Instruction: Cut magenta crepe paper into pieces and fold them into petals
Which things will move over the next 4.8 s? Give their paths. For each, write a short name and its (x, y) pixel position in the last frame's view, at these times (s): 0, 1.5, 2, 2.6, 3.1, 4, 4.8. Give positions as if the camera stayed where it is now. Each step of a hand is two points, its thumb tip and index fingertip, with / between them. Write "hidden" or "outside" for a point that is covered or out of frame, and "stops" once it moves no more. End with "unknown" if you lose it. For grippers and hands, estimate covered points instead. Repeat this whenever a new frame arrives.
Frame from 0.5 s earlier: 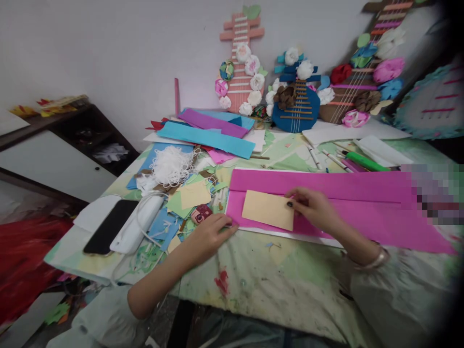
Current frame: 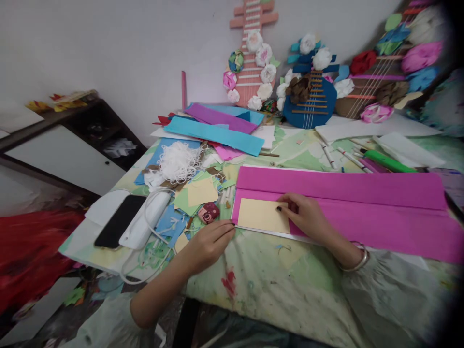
left hand: (228, 239)/(239, 234) (226, 238)/(234, 235) (225, 239)/(234, 234) (224, 238)/(234, 233) (234, 239)/(242, 225) stops

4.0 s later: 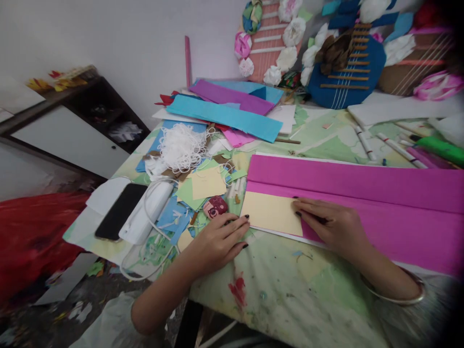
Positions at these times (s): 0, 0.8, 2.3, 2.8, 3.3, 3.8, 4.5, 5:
pale yellow rectangular card: (271, 213) (272, 214) (275, 213) (281, 213) (288, 215) (288, 216) (287, 220) (299, 221)
large magenta crepe paper sheet: (359, 208) (359, 208) (348, 209) (350, 206) (355, 204) (350, 200) (348, 209) (353, 192)
long white paper sheet: (312, 242) (312, 242) (359, 256) (364, 248) (370, 246) (373, 247) (376, 263) (384, 239)
left hand: (244, 242)/(253, 227) (245, 243)/(254, 226) (262, 222)/(279, 217) (269, 227)/(285, 218) (279, 231)/(293, 221) (279, 231)/(293, 221) (284, 238)/(294, 222) (293, 242)/(303, 223)
right hand: (303, 213)/(293, 206) (302, 212)/(293, 206) outside outside outside (446, 177)/(430, 161) (425, 195)/(417, 176) (397, 147)/(395, 139)

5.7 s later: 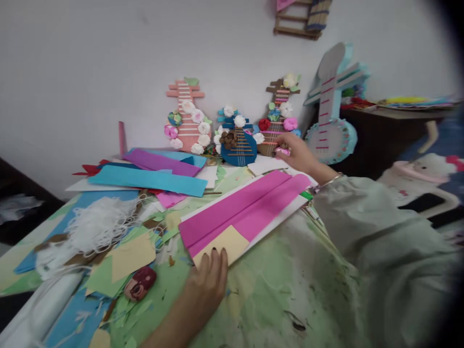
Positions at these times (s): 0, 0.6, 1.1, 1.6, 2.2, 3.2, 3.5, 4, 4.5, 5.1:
pale yellow rectangular card: (221, 249) (205, 245) (210, 269) (214, 290) (214, 299) (232, 296) (232, 298) (232, 300) (233, 302) (232, 304)
large magenta crepe paper sheet: (246, 213) (238, 211) (247, 228) (254, 241) (252, 251) (260, 240) (262, 238) (269, 240) (266, 240) (263, 238)
long white paper sheet: (270, 227) (262, 212) (278, 239) (294, 267) (285, 281) (289, 270) (289, 271) (311, 255) stops
green utility knife: (307, 195) (306, 189) (301, 178) stops
left hand: (213, 271)/(224, 251) (195, 276)/(202, 256) unknown
right hand: (286, 149)/(284, 140) (298, 209)/(290, 203) (293, 196)/(289, 191) (320, 188)/(308, 183) (264, 196)/(264, 188) (259, 229)/(254, 228) (255, 245)/(243, 241) (259, 304)/(241, 278) (261, 304)/(242, 280) (262, 306)/(242, 282)

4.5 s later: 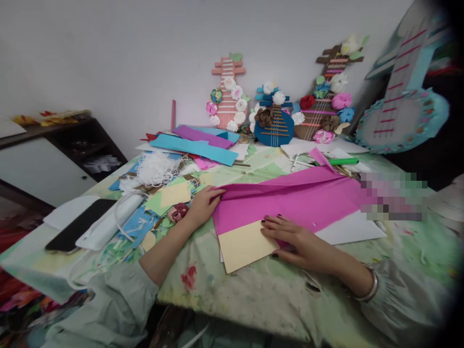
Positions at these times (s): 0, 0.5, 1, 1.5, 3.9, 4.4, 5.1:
pale yellow rectangular card: (249, 246) (248, 247) (241, 254) (243, 247) (236, 239) stops
large magenta crepe paper sheet: (290, 203) (287, 201) (276, 195) (283, 196) (272, 193) (260, 194) (262, 199)
left hand: (220, 196)/(226, 191) (215, 191)/(218, 183) (214, 185)/(209, 173) unknown

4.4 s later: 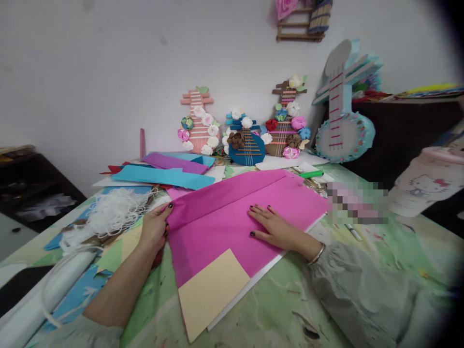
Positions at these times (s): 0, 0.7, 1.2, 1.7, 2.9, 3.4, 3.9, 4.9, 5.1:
pale yellow rectangular card: (212, 294) (212, 294) (212, 294) (212, 294) (220, 284) (231, 282) (230, 278) (227, 267) (226, 269)
large magenta crepe paper sheet: (239, 222) (243, 226) (247, 226) (244, 219) (256, 214) stops
left hand: (177, 203)/(176, 203) (205, 204)/(195, 204) (234, 187)/(226, 191) (224, 183)/(220, 187) (210, 249)/(218, 245) (211, 258)/(219, 258) (211, 257)/(221, 257) (209, 254)/(221, 245) (211, 260)/(221, 245)

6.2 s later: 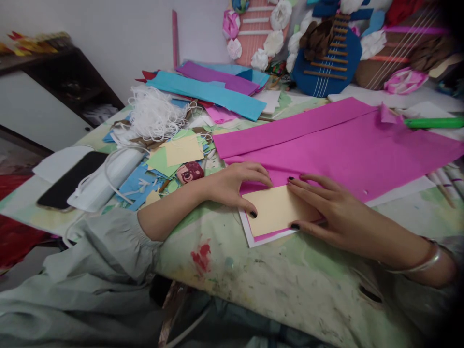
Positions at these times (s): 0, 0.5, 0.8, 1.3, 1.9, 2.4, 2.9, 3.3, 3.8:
right hand: (296, 221)/(287, 184) (297, 221)/(285, 184) (296, 221)/(285, 184) (297, 223)/(286, 184) (297, 224)/(285, 185) (305, 212)/(285, 187) (315, 202)/(289, 186) stops

